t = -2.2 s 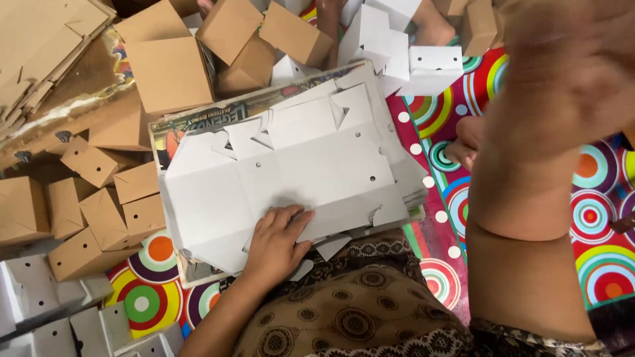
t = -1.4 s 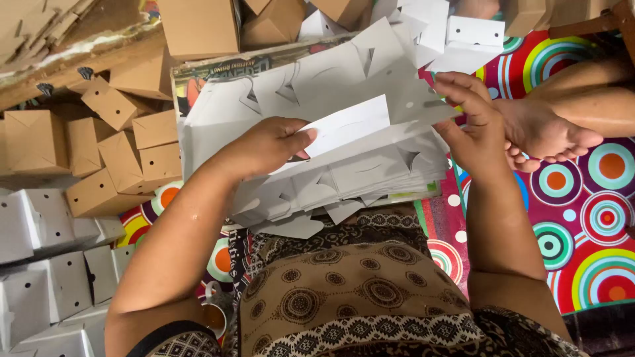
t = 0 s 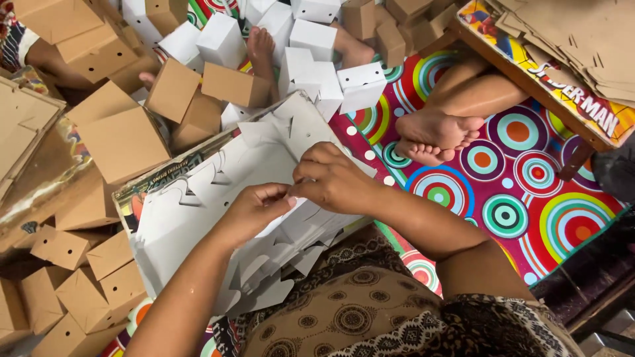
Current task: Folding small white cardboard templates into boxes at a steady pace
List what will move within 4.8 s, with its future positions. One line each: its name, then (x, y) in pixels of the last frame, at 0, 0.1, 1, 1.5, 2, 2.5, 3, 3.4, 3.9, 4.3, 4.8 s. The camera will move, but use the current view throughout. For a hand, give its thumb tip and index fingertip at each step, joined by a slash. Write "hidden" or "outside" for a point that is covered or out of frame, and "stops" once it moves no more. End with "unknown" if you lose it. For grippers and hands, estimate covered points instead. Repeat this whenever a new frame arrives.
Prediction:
white cardboard box template: (273, 174) (274, 175) (154, 215) (202, 201) (196, 201) (190, 209) (202, 213) (195, 213) (198, 213) (178, 197) (192, 204)
left hand: (288, 198)/(294, 193) (283, 194)/(288, 188) (130, 239)/(112, 227) (178, 213)/(166, 205) (172, 217)/(162, 209) (163, 229)/(148, 223) (176, 229)/(161, 220) (173, 232)/(154, 224) (174, 239)/(158, 234) (157, 233)/(140, 234) (185, 240)/(144, 239)
right hand: (291, 189)/(291, 191) (287, 185)/(281, 180) (315, 210)/(304, 181) (423, 133)/(431, 104) (423, 108)/(436, 88) (341, 200)/(330, 172) (317, 219)/(300, 156) (317, 216)/(323, 174) (436, 206)/(509, 170) (270, 228)/(265, 203) (255, 217)/(248, 223)

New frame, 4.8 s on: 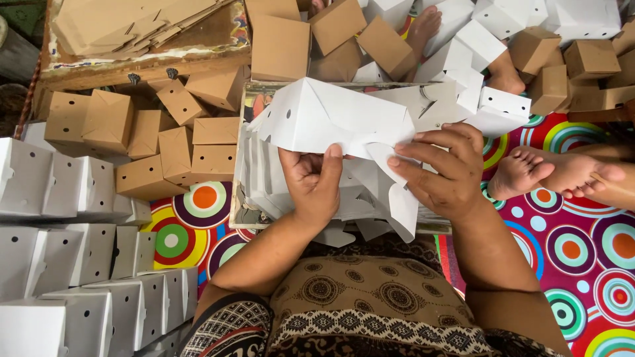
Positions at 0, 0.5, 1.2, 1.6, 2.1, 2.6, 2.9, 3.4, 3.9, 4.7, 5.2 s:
white cardboard box template: (337, 124) (345, 126) (403, 140) (388, 158) (376, 154) (389, 149) (417, 135) (412, 146) (426, 140) (421, 134) (425, 139)
left hand: (336, 146)/(307, 125) (349, 145)/(318, 124) (413, 207)/(403, 143) (362, 222)/(373, 188) (355, 208)/(359, 197) (378, 214)/(374, 201) (408, 188)/(429, 171) (383, 218)/(393, 199) (387, 202)/(393, 191) (362, 196)/(388, 176) (366, 161)/(380, 154)
right hand: (401, 163)/(391, 165) (401, 159)/(391, 159) (433, 113)/(428, 102) (393, 120)/(392, 120) (466, 110)/(459, 114) (419, 247)/(402, 229) (428, 229)/(427, 191) (457, 201)/(445, 193) (455, 167)/(453, 166) (473, 162)/(473, 160) (471, 172)/(470, 170)

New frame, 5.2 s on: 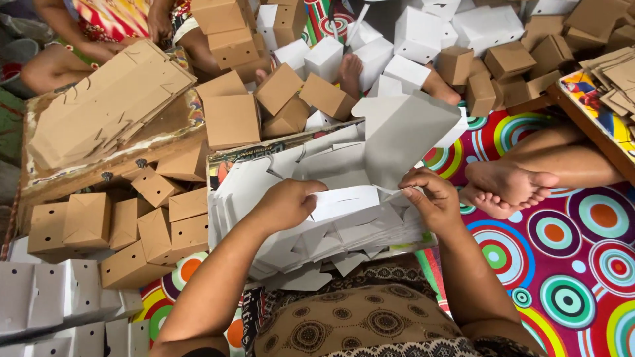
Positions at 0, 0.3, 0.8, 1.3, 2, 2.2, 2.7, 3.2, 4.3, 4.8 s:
white cardboard box template: (357, 169) (357, 162) (347, 161) (347, 172) (346, 162) (349, 169) (340, 165) (339, 164) (314, 167) (321, 173)
left hand: (313, 200)/(326, 190) (323, 197)/(338, 189) (332, 218)/(345, 205) (325, 250)/(334, 241) (335, 204)/(342, 208) (340, 205)/(339, 214) (340, 201)/(335, 211) (343, 204)/(338, 212) (336, 200)/(342, 198) (343, 204)/(350, 200)
right hand: (403, 187)/(402, 186) (389, 187)/(390, 183) (374, 192)/(376, 189) (374, 186)/(376, 181) (369, 194)/(369, 192) (370, 186)/(372, 185) (358, 195)/(361, 197) (352, 203)/(357, 206) outside outside

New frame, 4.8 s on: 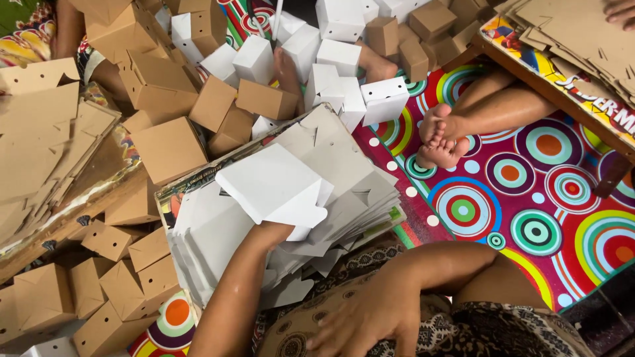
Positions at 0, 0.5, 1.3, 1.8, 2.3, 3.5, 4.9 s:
white cardboard box template: (273, 186) (271, 187) (274, 191) (275, 190) (287, 169) (229, 164) (252, 188)
left hand: (303, 212)/(309, 205) (306, 213)/(314, 203) (300, 208)/(308, 192) (301, 206)/(313, 186) (302, 205)/(314, 190) (210, 180)/(196, 175) (256, 198)/(243, 211)
right hand: outside (587, 208)/(603, 116) (311, 273)/(296, 256) (318, 279)/(297, 248) (314, 223)/(303, 204) (301, 234)/(302, 192) (301, 191)/(295, 185)

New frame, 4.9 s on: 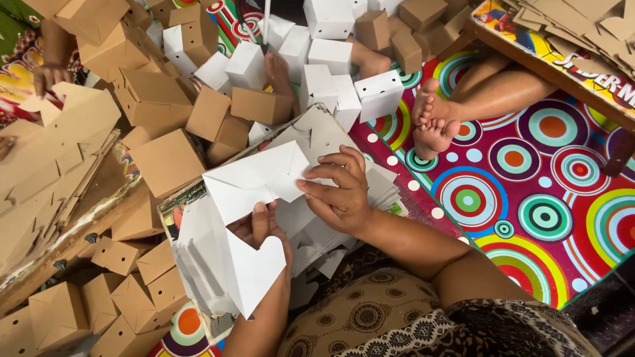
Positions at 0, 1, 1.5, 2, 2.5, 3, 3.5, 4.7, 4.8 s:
white cardboard box template: (253, 193) (272, 198) (271, 205) (280, 208) (280, 204) (274, 203) (271, 200) hidden hidden
left hand: (259, 203)/(247, 216) (315, 245)/(311, 222) (230, 243)/(197, 223) (250, 233)/(239, 215) (260, 241)/(240, 218) (283, 240)/(259, 210) (272, 238)/(265, 212) (318, 248)/(314, 235) (313, 244)/(312, 236)
right hand: (302, 192)/(295, 188) (314, 193)/(324, 196) (311, 167)/(307, 144) (311, 186)/(310, 192) (313, 198)/(307, 170) (308, 211)/(293, 177) (307, 213)/(291, 193) (376, 204)/(361, 188) (382, 199)/(368, 186)

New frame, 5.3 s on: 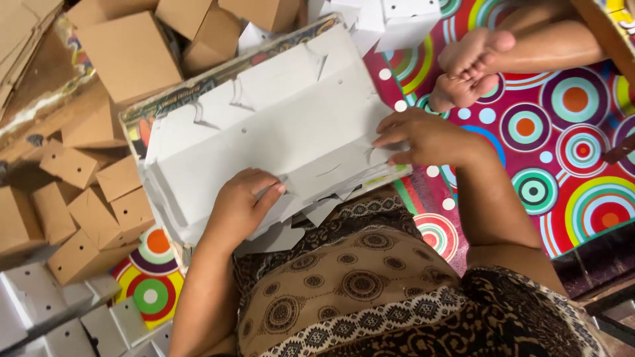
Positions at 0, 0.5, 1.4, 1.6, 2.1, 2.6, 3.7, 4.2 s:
left hand: (282, 187)/(283, 190) (316, 212)/(317, 190) (318, 198)/(322, 182) (316, 199)/(319, 181) (309, 191)/(317, 182) (300, 181)/(311, 169) (339, 188)/(348, 172) (327, 190)/(330, 169)
right hand: (391, 164)/(374, 147) (385, 180)/(369, 165) (394, 174)/(376, 155) (395, 168)/(378, 153) (396, 163)/(380, 150) (394, 160)/(379, 144) (378, 175)/(368, 163) (375, 153)/(367, 152)

